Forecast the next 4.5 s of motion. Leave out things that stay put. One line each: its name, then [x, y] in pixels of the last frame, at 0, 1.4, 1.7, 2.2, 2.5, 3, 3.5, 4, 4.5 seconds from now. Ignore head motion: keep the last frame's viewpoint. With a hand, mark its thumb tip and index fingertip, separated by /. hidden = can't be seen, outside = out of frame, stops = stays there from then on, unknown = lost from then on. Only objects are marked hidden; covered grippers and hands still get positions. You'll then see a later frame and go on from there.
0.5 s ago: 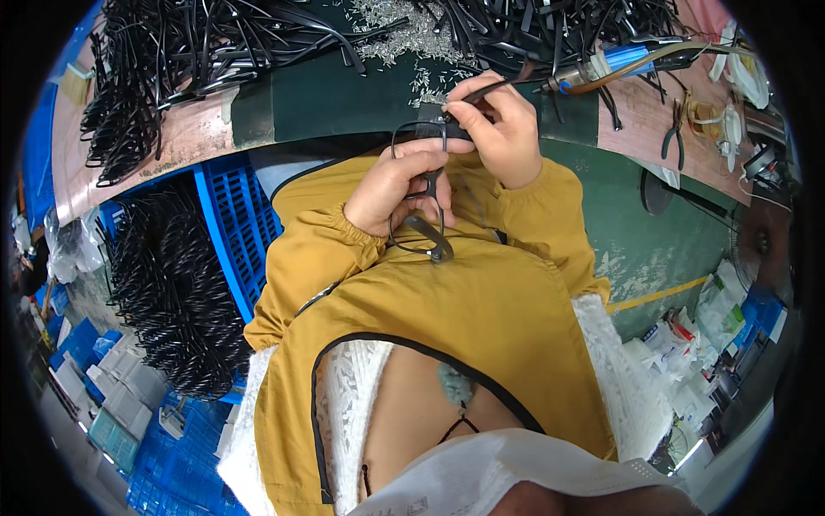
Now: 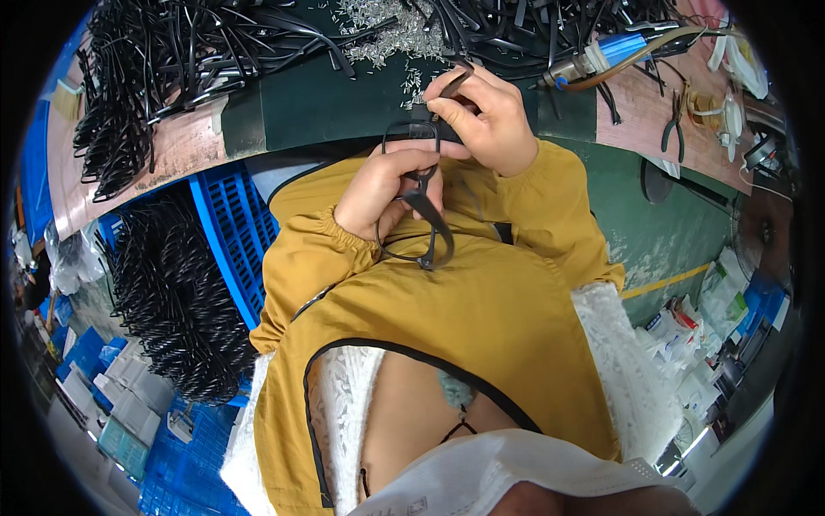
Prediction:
black eyeglass frame: [423, 183] [446, 199] [444, 196] [441, 201] [404, 119] [419, 185] [341, 173] hidden hidden
black eyeglass temple arm: [454, 83] [406, 95] [391, 89] [391, 83] [417, 152] [461, 291] [421, 239] hidden hidden
blue and black electric screwdriver: [616, 52] [590, 60] [575, 95] [590, 67] [588, 52] [565, 60] [576, 51] [605, 51] [605, 51]
left hand: [431, 152]/[464, 156] [456, 153]/[472, 153] [452, 152]/[467, 153] [445, 147]/[472, 156] [416, 122]/[417, 100] [436, 171]/[450, 160] [354, 159]/[353, 151] [148, 131]/[107, 126] [226, 9]/[226, 11]
right hand: [434, 104]/[433, 96] [616, 53]/[573, 25] [582, 93]/[559, 58] [612, 60]/[572, 39] [600, 39]/[573, 27] [558, 24]/[537, 11] [590, 28]/[563, 38] [605, 46]/[590, 23] [579, 33]/[577, 28]

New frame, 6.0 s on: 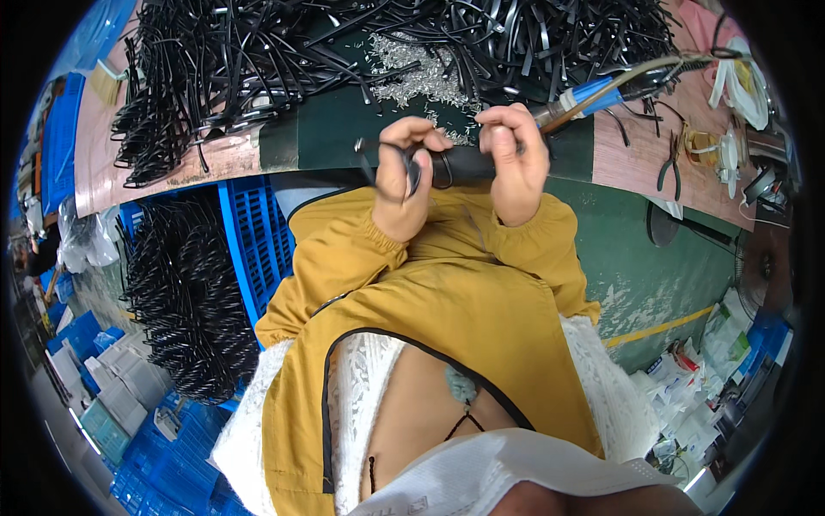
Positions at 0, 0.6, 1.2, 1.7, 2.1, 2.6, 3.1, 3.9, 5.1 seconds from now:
blue and black electric screwdriver: [594, 95] [594, 95] [594, 95] [594, 95] [594, 95] [594, 95] [594, 95] [583, 96] [577, 96]
black eyeglass frame: [410, 161] [412, 204] [346, 163] [351, 161] [435, 217] [441, 218] [427, 209] [431, 205] [414, 152]
black eyeglass temple arm: hidden [506, 125] [462, 195] [452, 214] [426, 251] [449, 250] [377, 293] [355, 293] [514, 203]
black eyeglass temple arm: hidden hidden hidden hidden [517, 139] [484, 120] [436, 122] [399, 106] [442, 229]
left hand: [424, 149]/[423, 119] [448, 210]/[420, 172] [360, 155]/[361, 135] [327, 132]/[377, 136] [448, 195]/[477, 197] [451, 192]/[476, 189] [437, 166]/[461, 148] [444, 164]/[463, 155] [439, 166]/[441, 143]
right hand: [500, 127]/[488, 113] [467, 127]/[462, 119] [438, 139]/[417, 109] [469, 71]/[449, 61] [470, 150]/[473, 142] [458, 147]/[462, 139] [599, 156]/[599, 145] [626, 76]/[586, 54] [584, 61]/[562, 66]

